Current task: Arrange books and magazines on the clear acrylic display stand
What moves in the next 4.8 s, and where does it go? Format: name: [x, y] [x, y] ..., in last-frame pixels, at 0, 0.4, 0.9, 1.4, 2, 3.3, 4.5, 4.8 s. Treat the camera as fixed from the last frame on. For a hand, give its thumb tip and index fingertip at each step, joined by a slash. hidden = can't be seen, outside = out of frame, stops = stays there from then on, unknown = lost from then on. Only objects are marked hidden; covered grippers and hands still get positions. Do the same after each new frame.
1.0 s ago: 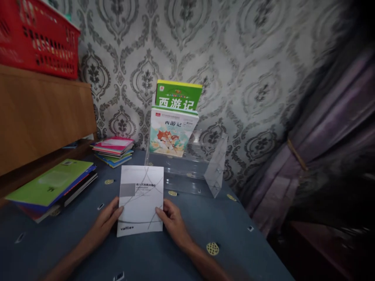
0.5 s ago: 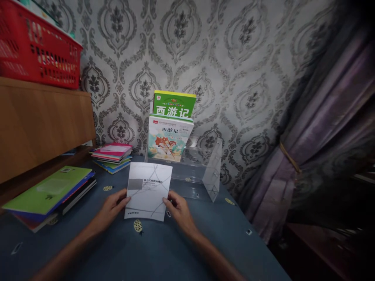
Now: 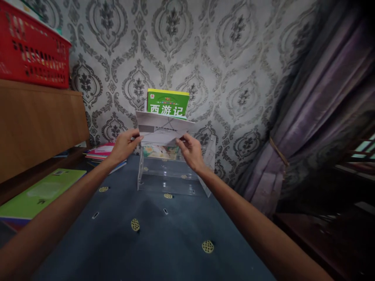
white booklet with gray lines: [164, 129] [166, 134] [164, 135] [162, 137] [162, 140] [160, 142] [160, 139] [161, 139]
right hand: [176, 139]/[176, 142] [179, 141]/[176, 142] [177, 141]/[175, 142] [176, 141]/[172, 140] [177, 142]/[173, 141] [174, 147]/[172, 147] [175, 144]/[179, 139] [174, 142]/[179, 141]

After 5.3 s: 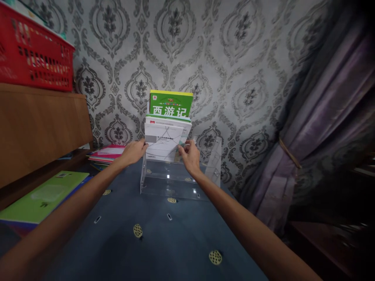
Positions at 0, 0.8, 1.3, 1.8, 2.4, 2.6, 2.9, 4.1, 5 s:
green book with guitar-playing boy cover: [47, 195] [47, 195] [41, 198] [42, 193] [45, 195] [50, 181] [46, 176] [55, 188] [58, 189]
blue booklet: [70, 194] [70, 194] [70, 194] [70, 194] [69, 192] [47, 189] [43, 183] hidden [85, 182]
left hand: [147, 145]/[145, 145] [78, 195]/[66, 190] [35, 232]/[49, 200] [28, 210]/[40, 199] [35, 217]/[48, 203] [30, 196]/[37, 188] [28, 187]/[34, 182] [51, 205]/[56, 195] [50, 214]/[75, 199]
right hand: [179, 146]/[182, 143] [158, 199]/[156, 190] [147, 216]/[142, 216] [146, 217]/[141, 218] [147, 217]/[142, 217] [147, 217]/[142, 217] [147, 218]/[142, 218] stops

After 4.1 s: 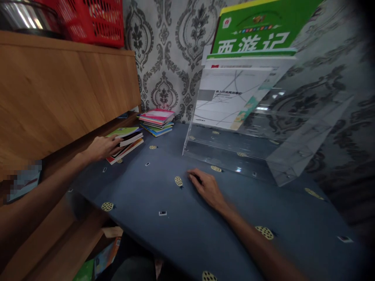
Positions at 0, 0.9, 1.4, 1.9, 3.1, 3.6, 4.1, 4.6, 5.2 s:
green book with guitar-playing boy cover: [122, 133] [124, 136] [122, 137] [119, 138] [124, 142] [128, 132] [136, 144] [163, 164] [177, 165]
blue booklet: hidden [141, 133] [131, 143] [134, 140] [140, 144] [131, 170] [131, 170] [131, 170] [132, 173]
left hand: [120, 147]/[122, 141] [120, 152]/[133, 147] [121, 145]/[125, 140] [123, 156]/[127, 155] [121, 159]/[131, 157] [117, 142]/[123, 137] [124, 113]/[127, 109] [158, 128]/[160, 125] [137, 157]/[144, 154]
right hand: [190, 175]/[185, 174] [193, 176]/[186, 174] [191, 175]/[185, 174] [191, 175]/[185, 175] [191, 175]/[186, 174] [191, 175]/[186, 174] [190, 174]/[185, 172] [183, 174]/[177, 176] [191, 169]/[185, 173]

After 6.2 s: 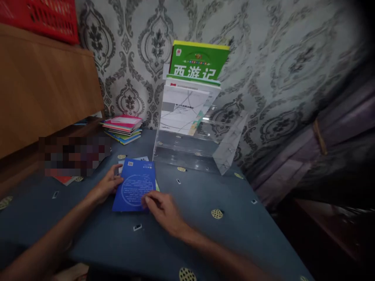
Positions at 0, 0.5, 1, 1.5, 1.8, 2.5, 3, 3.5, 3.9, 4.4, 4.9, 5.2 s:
blue booklet: [135, 187] [136, 189] [140, 191] [141, 195] [142, 196] [136, 195] [133, 198] [139, 193] [141, 188] [151, 180] [158, 165] [177, 129]
right hand: [142, 197]/[138, 201] [137, 176]/[140, 165] [144, 196]/[150, 176] [143, 194]/[151, 176] [143, 195]/[150, 176] [144, 216]/[141, 195] [144, 218]/[144, 194] [155, 193]/[166, 174] [159, 185]/[159, 187] [167, 182]/[167, 183] [171, 173]/[169, 176] [184, 147]/[182, 150]

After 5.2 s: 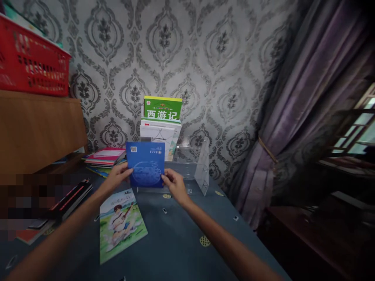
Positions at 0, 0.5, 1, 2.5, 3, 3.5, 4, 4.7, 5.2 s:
blue booklet: [146, 164] [156, 127] [157, 138] [157, 140] [158, 142] [159, 145] [158, 143] stops
left hand: [136, 169]/[135, 171] [141, 132]/[142, 132] unknown
right hand: [161, 175]/[160, 177] [171, 138]/[169, 141] [172, 145]/[169, 147] [171, 142]/[168, 142] [171, 144]/[169, 143] [174, 148]/[171, 147] [173, 145]/[172, 147] [169, 150]/[168, 153] [170, 144]/[170, 142]

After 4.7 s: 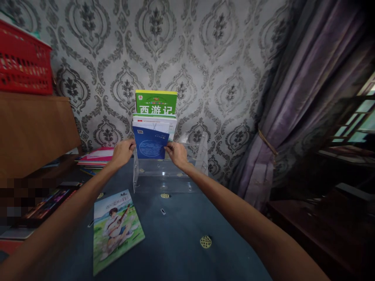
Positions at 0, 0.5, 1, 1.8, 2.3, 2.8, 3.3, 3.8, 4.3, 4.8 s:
white illustrated Journey to the West book: [172, 131] [172, 131] [172, 131] [172, 127] [172, 126] [169, 139] [169, 140] [170, 125] [171, 126] [171, 135]
left hand: [134, 145]/[136, 148] [135, 137]/[133, 134] [137, 135]/[134, 132] [143, 128]/[137, 125] [139, 121]/[139, 123] [138, 117]/[141, 126] [138, 117]/[141, 126] unknown
right hand: [165, 147]/[164, 151] [166, 141]/[166, 139] [167, 143]/[167, 143] [166, 131]/[168, 133] [167, 128]/[167, 130] [166, 122]/[168, 130] [167, 122]/[168, 131] [165, 126]/[167, 131] [166, 130]/[170, 125] [174, 133]/[179, 125]

